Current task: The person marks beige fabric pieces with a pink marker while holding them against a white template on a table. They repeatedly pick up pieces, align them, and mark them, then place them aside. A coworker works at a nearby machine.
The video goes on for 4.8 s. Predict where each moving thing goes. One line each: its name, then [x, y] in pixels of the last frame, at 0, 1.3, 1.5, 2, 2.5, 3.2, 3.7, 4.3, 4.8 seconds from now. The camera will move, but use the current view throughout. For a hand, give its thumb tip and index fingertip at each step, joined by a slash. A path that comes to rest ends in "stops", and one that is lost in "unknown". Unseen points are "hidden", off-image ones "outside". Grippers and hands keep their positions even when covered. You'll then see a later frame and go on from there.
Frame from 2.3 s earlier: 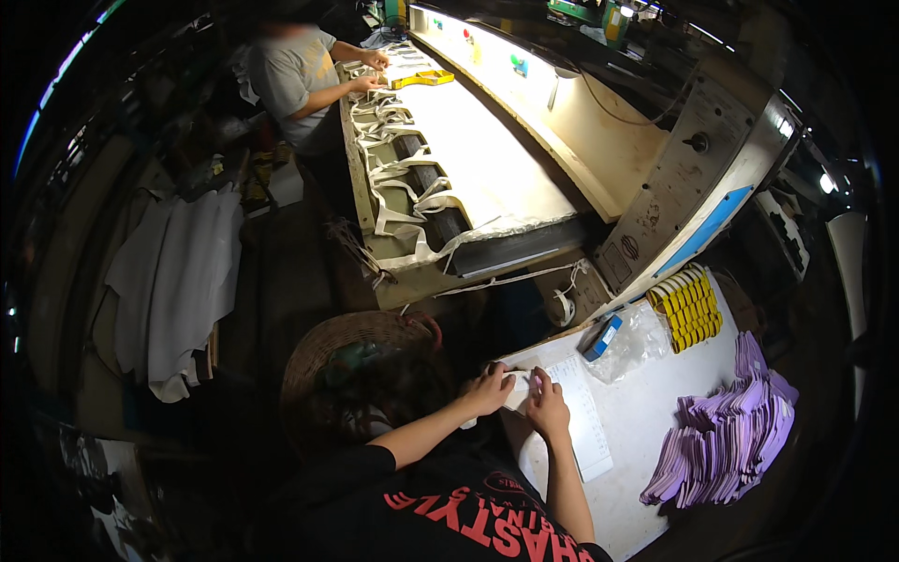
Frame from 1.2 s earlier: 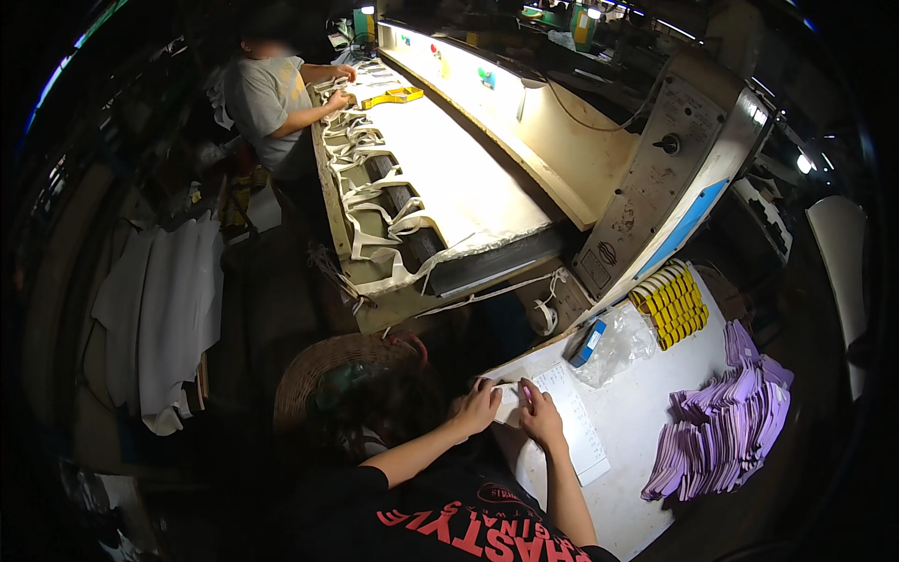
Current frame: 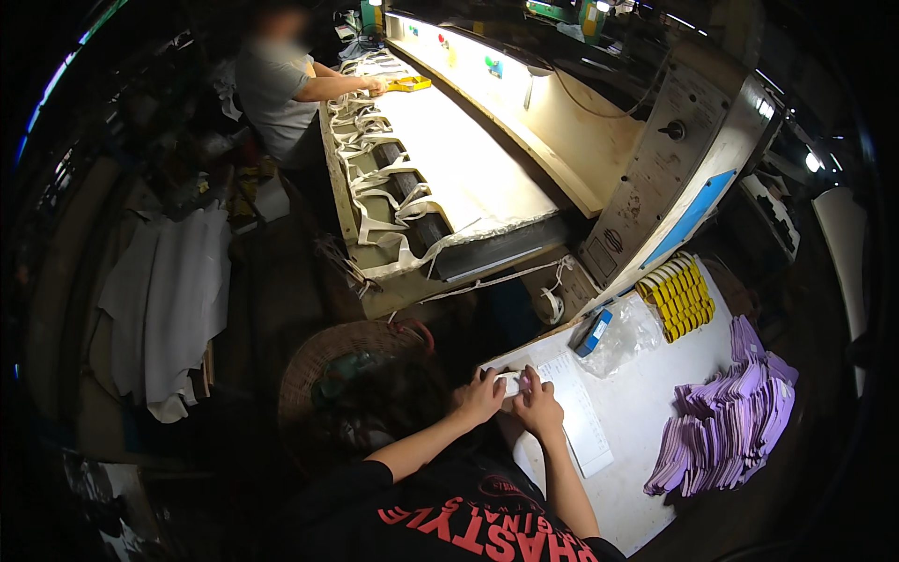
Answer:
bundle of beige fabric pieces: [510, 388] [511, 389] [510, 391] [510, 391] [505, 394] [479, 404] [448, 412] [452, 409] [457, 408]
pink marker: [525, 382] [526, 384] [526, 386] [525, 386] [522, 389] [494, 401] [461, 410] [466, 407] [472, 406]
left hand: [504, 382]/[493, 377] [504, 383]/[494, 376] [504, 383]/[494, 376] [503, 383]/[493, 376] [498, 386]/[488, 380] [473, 395]/[466, 387] [441, 403]/[436, 395] [445, 401]/[437, 391] [451, 400]/[444, 389]
right hand: [518, 397]/[530, 368] [520, 399]/[530, 369] [519, 398]/[530, 369] [519, 398]/[528, 370] [515, 401]/[524, 374] [487, 413]/[497, 386] [453, 422]/[465, 395] [459, 419]/[470, 393] [464, 418]/[475, 391]

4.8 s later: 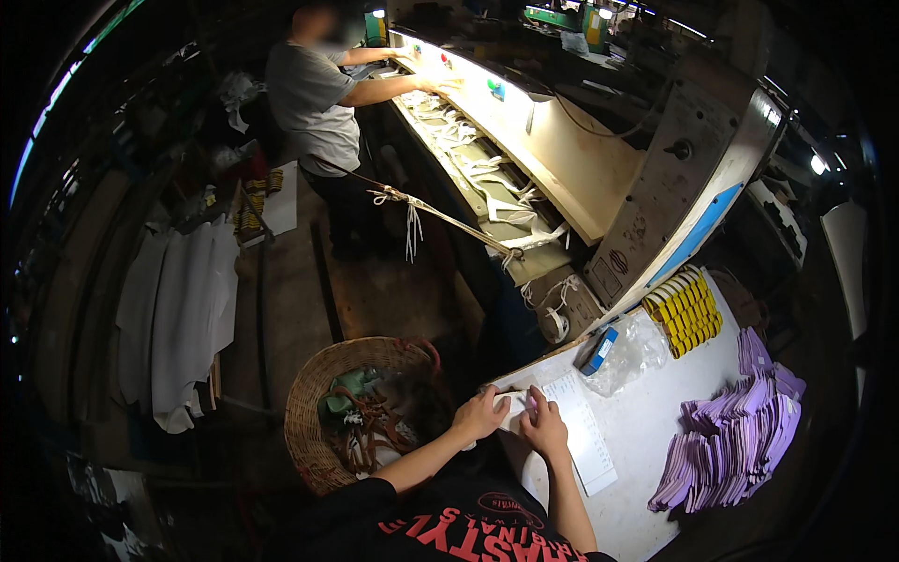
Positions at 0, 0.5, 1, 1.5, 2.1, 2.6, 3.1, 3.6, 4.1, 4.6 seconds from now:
bundle of beige fabric pieces: [514, 407] [548, 397] [559, 388] stops
pink marker: [531, 403] [565, 391] [577, 382] stops
left hand: [507, 400]/[496, 390] [541, 389]/[528, 383] [552, 383]/[540, 377] stops
right hand: [524, 415]/[534, 388] [559, 403]/[566, 377] [573, 393]/[578, 368] stops

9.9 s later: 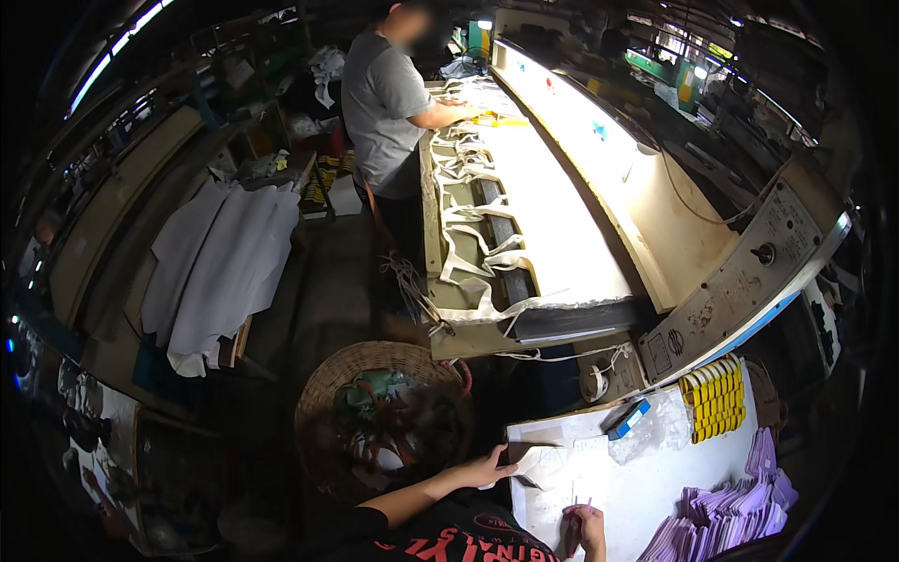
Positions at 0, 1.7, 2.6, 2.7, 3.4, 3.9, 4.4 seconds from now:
pink marker: [576, 511] [581, 500] [583, 501] [583, 502] [593, 494] stops
left hand: [516, 468]/[504, 443] [509, 464]/[494, 455] [513, 467]/[492, 451] [512, 467]/[492, 451] [533, 457]/[505, 475] [532, 468]/[509, 481] [516, 483]/[515, 485]
right hand: [577, 511]/[567, 515] [581, 503]/[568, 505] [584, 503]/[571, 505] [584, 503]/[571, 505] [596, 491]/[591, 496] [591, 494]/[581, 500] [592, 492]/[581, 499]

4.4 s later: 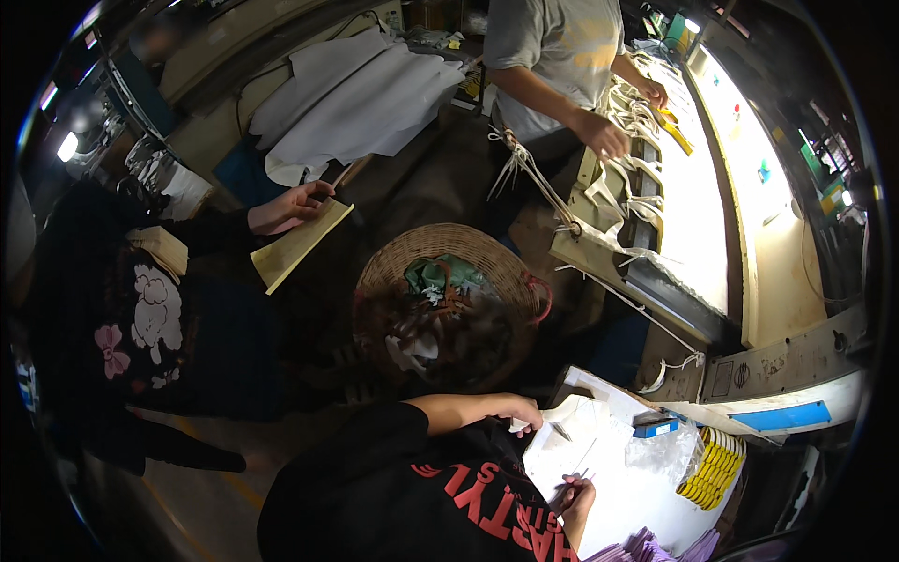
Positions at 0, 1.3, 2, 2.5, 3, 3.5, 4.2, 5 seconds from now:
bundle of beige fabric pieces: [566, 420] [509, 448] [430, 506] [411, 506] outside outside outside outside
pink marker: [577, 481] [552, 538] [512, 539] [518, 537] [522, 535] [521, 535] [514, 534] [503, 512]
left hand: [534, 430]/[531, 432] [464, 459]/[464, 446] [374, 493]/[375, 489] [365, 505]/[367, 498] outside/[421, 561] [418, 561]/[437, 554] outside/[431, 551] outside
right hand: [579, 481]/[568, 482] [545, 539]/[535, 539] [506, 536]/[495, 544] [512, 535]/[499, 542] [520, 533]/[508, 536] [515, 535]/[500, 544] [510, 531]/[499, 531] [497, 517]/[485, 520]

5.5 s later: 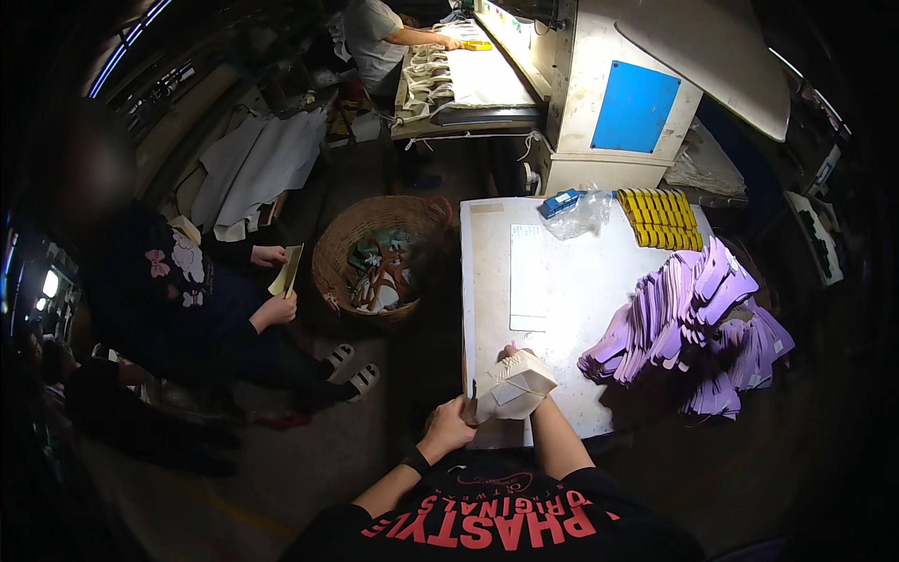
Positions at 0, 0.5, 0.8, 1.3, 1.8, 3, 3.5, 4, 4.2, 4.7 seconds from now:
bundle of beige fabric pieces: [511, 386] [526, 404] [509, 395] [524, 404] [525, 415] [501, 404] [502, 393] [551, 439] [546, 430] [546, 427]
pink marker: [513, 346] [512, 346] [513, 344] [512, 345] [519, 350] hidden hidden [525, 379] stops
left hand: [478, 424]/[470, 404] [484, 443]/[485, 414] [476, 429]/[469, 412] [484, 447]/[485, 429] [483, 456]/[484, 428] [491, 439]/[482, 431] [493, 430]/[498, 416] [502, 455]/[517, 442] [506, 454]/[518, 438] [503, 457]/[503, 435]
right hand: [508, 347]/[497, 363] [508, 345]/[499, 365] [499, 352]/[501, 361] [505, 350]/[500, 364] [506, 351]/[501, 368] [512, 392]/[524, 399] [515, 387]/[520, 402] stops

